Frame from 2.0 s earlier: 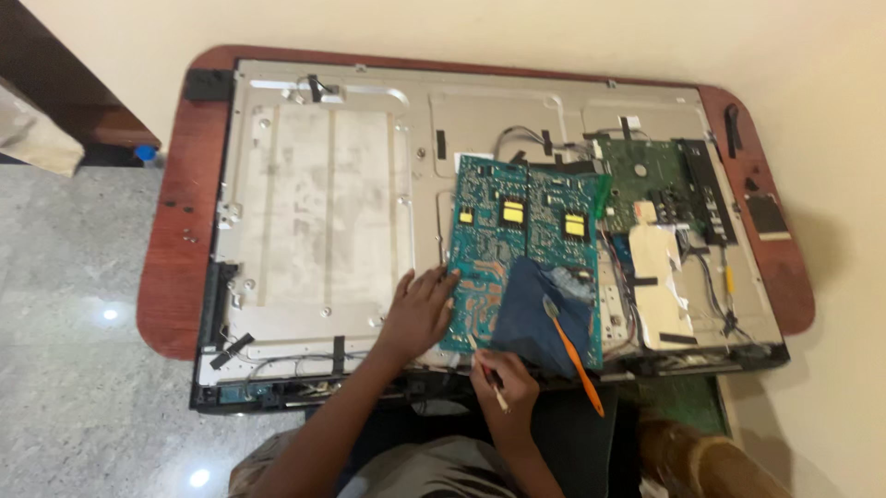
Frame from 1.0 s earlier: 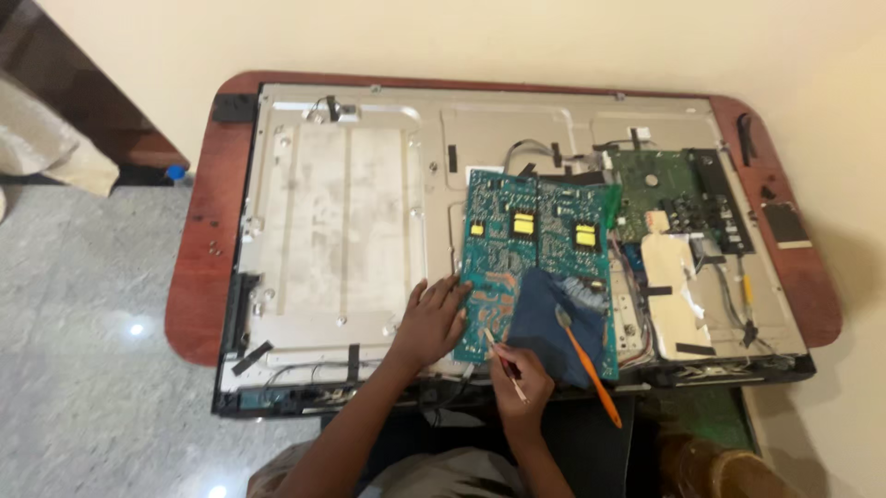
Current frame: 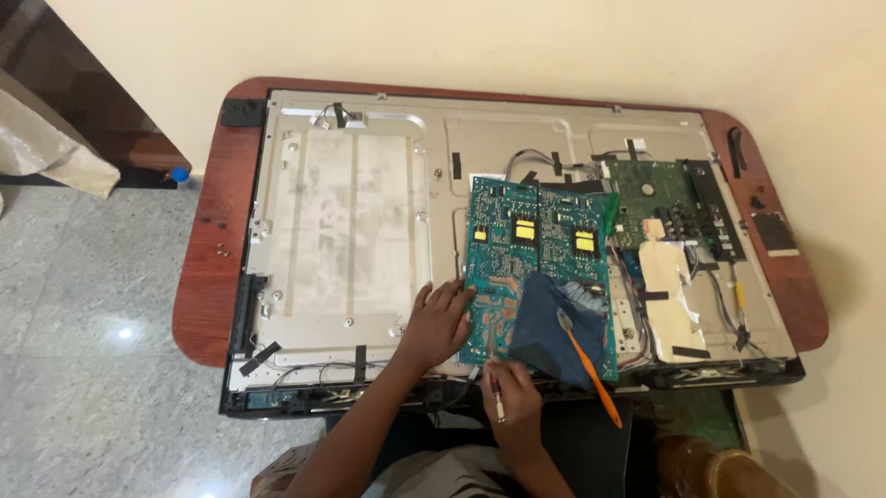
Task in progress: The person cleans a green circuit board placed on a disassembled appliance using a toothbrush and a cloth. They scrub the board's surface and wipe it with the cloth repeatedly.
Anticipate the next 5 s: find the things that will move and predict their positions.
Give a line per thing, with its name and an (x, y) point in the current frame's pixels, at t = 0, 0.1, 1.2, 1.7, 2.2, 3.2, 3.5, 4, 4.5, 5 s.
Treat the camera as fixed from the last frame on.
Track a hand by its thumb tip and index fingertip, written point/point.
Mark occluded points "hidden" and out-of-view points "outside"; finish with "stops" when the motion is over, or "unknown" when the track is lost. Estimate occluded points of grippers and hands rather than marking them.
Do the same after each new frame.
left hand: (466, 318)/(471, 289) (467, 318)/(470, 289) (469, 322)/(473, 289) (467, 319)/(472, 287) (466, 316)/(472, 286) (466, 320)/(471, 288) (469, 318)/(473, 288) (468, 321)/(475, 289) (467, 318)/(472, 289) (483, 406)/(494, 384)
right hand: (488, 378)/(492, 369) (483, 379)/(486, 368) (489, 375)/(492, 364) (491, 372)/(498, 362) (491, 362)/(498, 356) (486, 368)/(491, 364) (487, 371)/(492, 369) (486, 369)/(492, 365) (487, 373)/(494, 367) (497, 397)/(499, 364)

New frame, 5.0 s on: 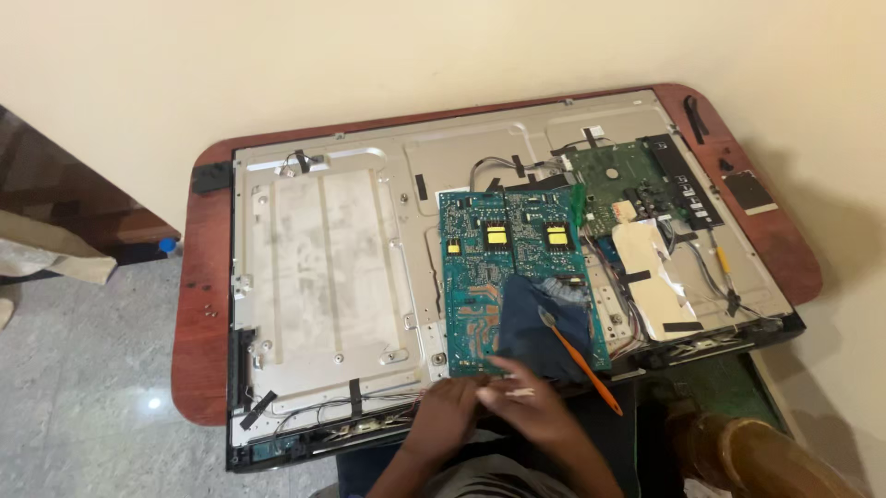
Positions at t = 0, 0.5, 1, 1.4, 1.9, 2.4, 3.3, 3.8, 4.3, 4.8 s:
orange toothbrush: (579, 360) (576, 351) (562, 370) (557, 380) (517, 365) (511, 380) (506, 391) (517, 382) (519, 366) (557, 337)
thin red and black metal scraper: (500, 393) (430, 333) (440, 322) (439, 322) (438, 323) (437, 319) (441, 322) (442, 320) (441, 320) (439, 330)
left hand: (479, 406)/(485, 382) (431, 341)/(430, 341) (439, 335)/(438, 329) (438, 339)/(436, 332) (438, 337)/(435, 331) (436, 336)/(434, 332) (438, 338)/(437, 329) (439, 336)/(438, 324) (439, 338)/(437, 327) (440, 347)/(440, 341)
right hand: (487, 394)/(487, 362) (589, 375)/(590, 336) (582, 370)/(588, 343) (570, 393)/(577, 380) (536, 388)/(526, 364) (533, 390)/(528, 400) (526, 400)/(524, 411) (524, 402)/(521, 411) (523, 391)/(518, 395) (567, 358)/(579, 335)

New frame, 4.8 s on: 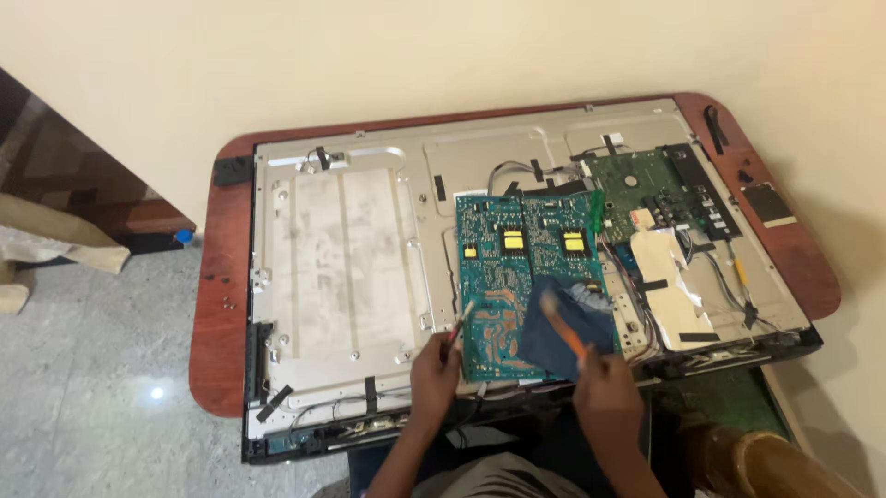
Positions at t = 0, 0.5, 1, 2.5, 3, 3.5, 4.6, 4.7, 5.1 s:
thin red and black metal scraper: (455, 332) (528, 353) (508, 377) (510, 390) (514, 385) (519, 373) (514, 381) (509, 378) (518, 385)
left hand: (456, 350)/(457, 344) (486, 367)/(481, 354) (478, 363)/(476, 329) (477, 360)/(472, 319) (478, 363)/(472, 321) stops
right hand: (587, 367)/(600, 344) (528, 345)/(518, 346) (492, 368)/(497, 362) (495, 379)/(502, 368) (501, 377)/(507, 369) (501, 365)/(505, 356) stops

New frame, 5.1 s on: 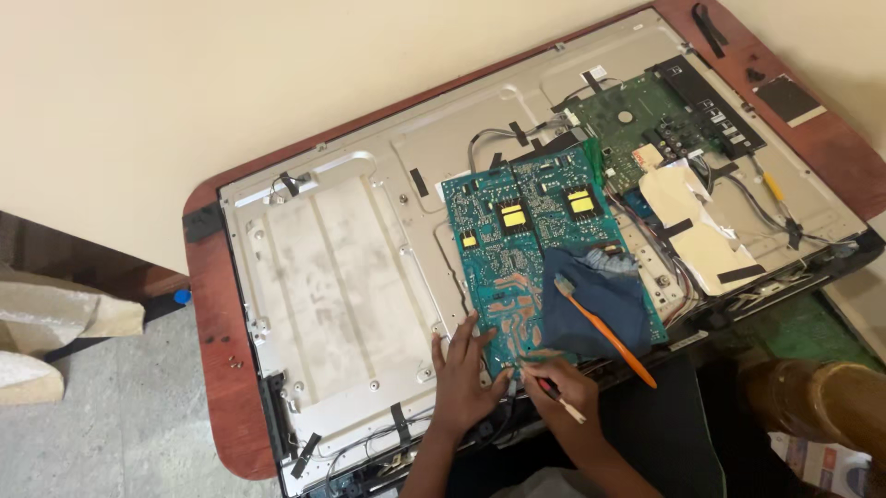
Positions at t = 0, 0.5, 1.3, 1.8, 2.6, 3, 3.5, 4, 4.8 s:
thin red and black metal scraper: (550, 390) (553, 375) (536, 406) (535, 391) (537, 407) (538, 380) (564, 337) (550, 343) (552, 342)
left hand: (508, 375)/(490, 329) (507, 370)/(490, 331) (503, 369)/(490, 331) (505, 367)/(488, 331) (503, 367)/(486, 332) (502, 368)/(482, 329) stops
right hand: (524, 376)/(527, 364) (533, 374)/(529, 358) (524, 402)/(521, 384) (522, 393)/(524, 380) (524, 400)/(526, 386) (524, 377)/(525, 363) (534, 338)/(531, 334) (524, 340)/(523, 337) (532, 343)/(531, 337)

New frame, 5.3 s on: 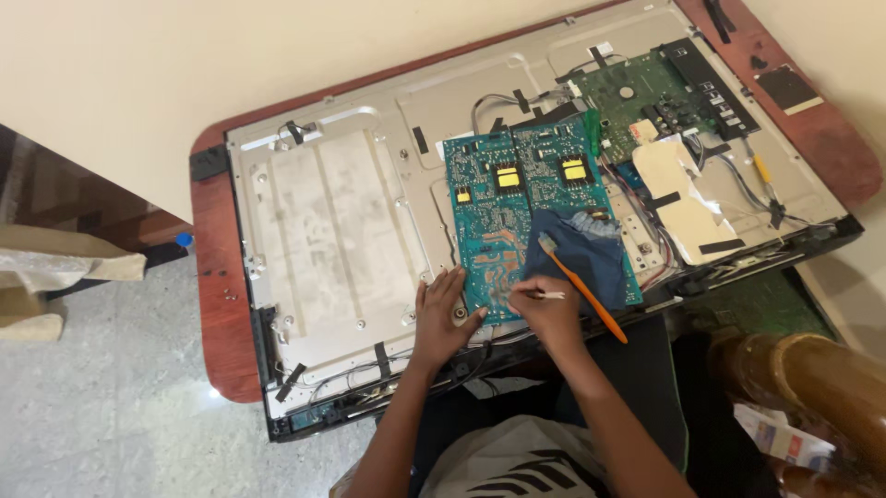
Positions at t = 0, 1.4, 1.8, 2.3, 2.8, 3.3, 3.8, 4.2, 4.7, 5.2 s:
thin red and black metal scraper: (532, 295) (531, 288) (538, 286) (522, 302) (534, 290) (540, 281) (527, 285) (527, 284) (534, 281) (544, 277)
left hand: (485, 312)/(463, 271) (483, 313)/(462, 271) (485, 312)/(463, 271) (483, 311)/(462, 270) (482, 312)/(460, 270) (482, 312)/(461, 272) (484, 312)/(463, 271) (485, 313)/(463, 273) (474, 314)/(460, 275) (467, 299)/(481, 291)
right hand: (513, 292)/(513, 289) (511, 286)/(512, 282) (517, 285)/(518, 282) (500, 300)/(502, 292) (518, 289)/(517, 285) (510, 285)/(509, 282) (503, 283)/(503, 281) (505, 281)/(505, 280) (479, 286)/(481, 281) (529, 274)/(526, 275)

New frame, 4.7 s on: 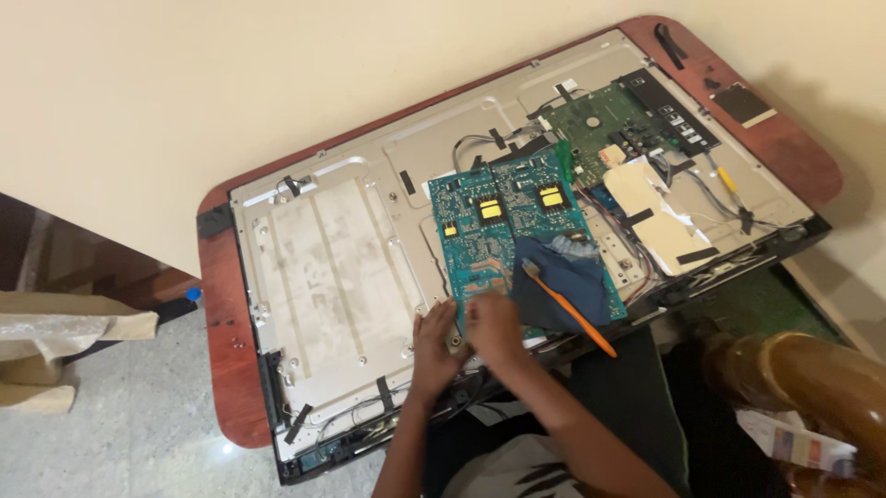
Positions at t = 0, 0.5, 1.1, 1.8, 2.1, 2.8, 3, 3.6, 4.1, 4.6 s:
thin red and black metal scraper: (523, 306) (529, 302) (585, 343) (595, 349) (607, 344) (510, 306) (519, 302) (514, 304) (513, 300) (503, 321)
left hand: (469, 343)/(453, 305) (458, 328)/(472, 320) (458, 361)/(509, 368) (515, 381)/(525, 370) (474, 385)/(478, 383) (478, 337)/(454, 303) (478, 334)/(454, 301) (478, 329)/(454, 298) (480, 330)/(457, 297) (481, 331)/(485, 320)
right hand: (471, 315)/(472, 310) (515, 300)/(513, 301) (563, 347)/(557, 338) (576, 366)/(590, 336) (585, 343)/(593, 330) (500, 309)/(497, 308) (504, 302)/(503, 301) (502, 304)/(502, 302) (501, 301)/(498, 300) (490, 328)/(489, 317)

